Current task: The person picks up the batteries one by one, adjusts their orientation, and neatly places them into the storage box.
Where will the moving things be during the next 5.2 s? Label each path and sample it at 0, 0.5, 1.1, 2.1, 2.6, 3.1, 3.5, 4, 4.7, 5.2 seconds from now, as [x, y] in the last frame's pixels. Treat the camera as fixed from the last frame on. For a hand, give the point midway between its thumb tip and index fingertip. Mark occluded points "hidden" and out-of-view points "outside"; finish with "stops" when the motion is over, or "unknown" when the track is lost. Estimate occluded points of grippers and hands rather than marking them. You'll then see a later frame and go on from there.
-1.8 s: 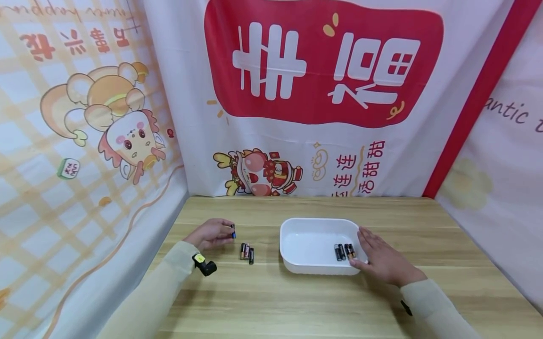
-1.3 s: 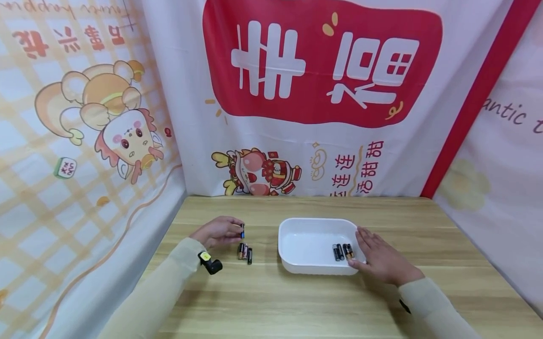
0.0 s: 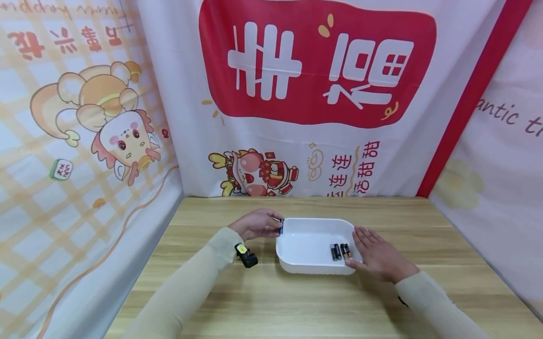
blue and black battery: [282, 227] [293, 227] [303, 231] [312, 241] [316, 245] [319, 247] [323, 249] [327, 252] [331, 255] [331, 255]
left hand: [279, 222] [290, 223] [299, 226] [309, 238] [313, 243] [316, 244] [321, 247] [322, 250] stops

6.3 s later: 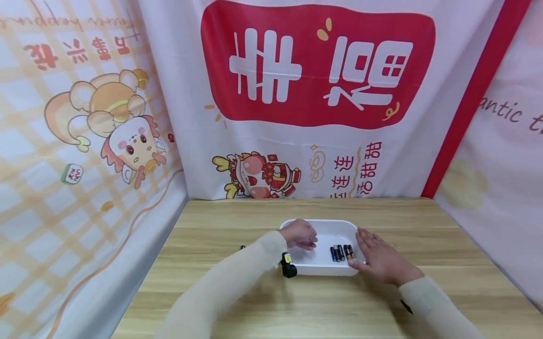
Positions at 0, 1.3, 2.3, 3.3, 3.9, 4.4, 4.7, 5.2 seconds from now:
left hand: [312, 238] [281, 238] [253, 242] [237, 244] [238, 248] [238, 250] [235, 249] [237, 244]

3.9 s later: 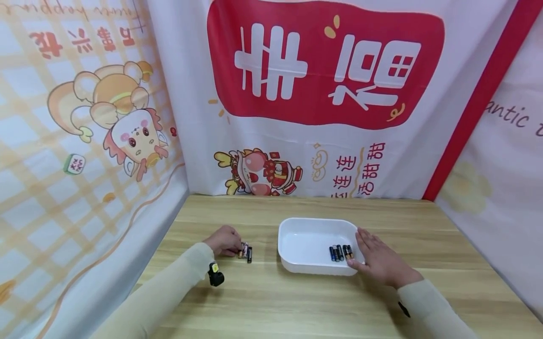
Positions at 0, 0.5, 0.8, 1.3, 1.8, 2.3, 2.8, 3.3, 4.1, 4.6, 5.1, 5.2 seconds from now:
black and copper battery: [241, 250] [240, 250] [236, 250] [239, 246] [240, 243] [243, 235] [248, 230] [256, 228] [269, 223] [284, 224] [296, 226] [297, 226]
left hand: [238, 245] [238, 246] [235, 245] [237, 241] [237, 238] [239, 230] [244, 225] [251, 222] [265, 217] [281, 218] [292, 220] [294, 220]

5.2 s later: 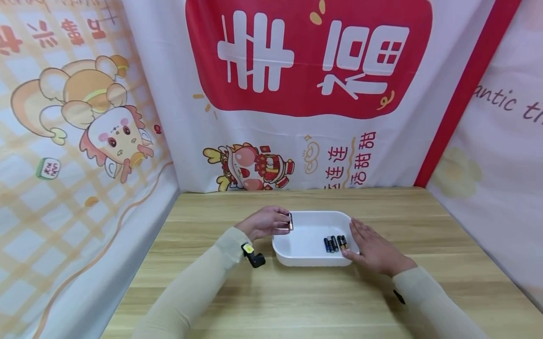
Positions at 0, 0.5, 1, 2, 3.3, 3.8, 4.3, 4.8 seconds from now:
black and copper battery: [291, 222] [296, 226] [304, 230] [314, 233] [321, 240] [321, 244] stops
left hand: [287, 216] [292, 221] [299, 224] [310, 229] [317, 240] stops

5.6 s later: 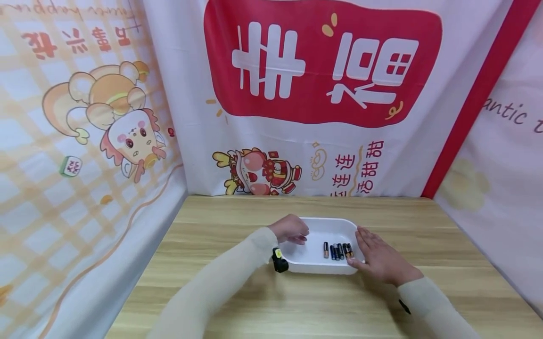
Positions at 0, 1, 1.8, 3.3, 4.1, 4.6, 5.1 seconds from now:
red, silver and black battery: [245, 249] [245, 249] [245, 251] [239, 251] [259, 239] [274, 233] [290, 231]
black battery: [249, 252] [249, 252] [249, 252] [261, 255] [279, 257] stops
left hand: [304, 233] [266, 230] [243, 244] [238, 248] [258, 234] [272, 228] [288, 226]

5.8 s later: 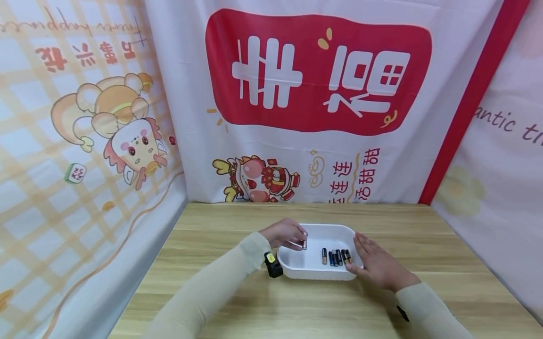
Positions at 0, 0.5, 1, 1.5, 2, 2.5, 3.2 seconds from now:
red, silver and black battery: [305, 241] [313, 247] [316, 251] [319, 256] stops
left hand: [303, 237] [311, 242] [313, 246] [316, 252] [319, 255] [317, 254] [314, 252]

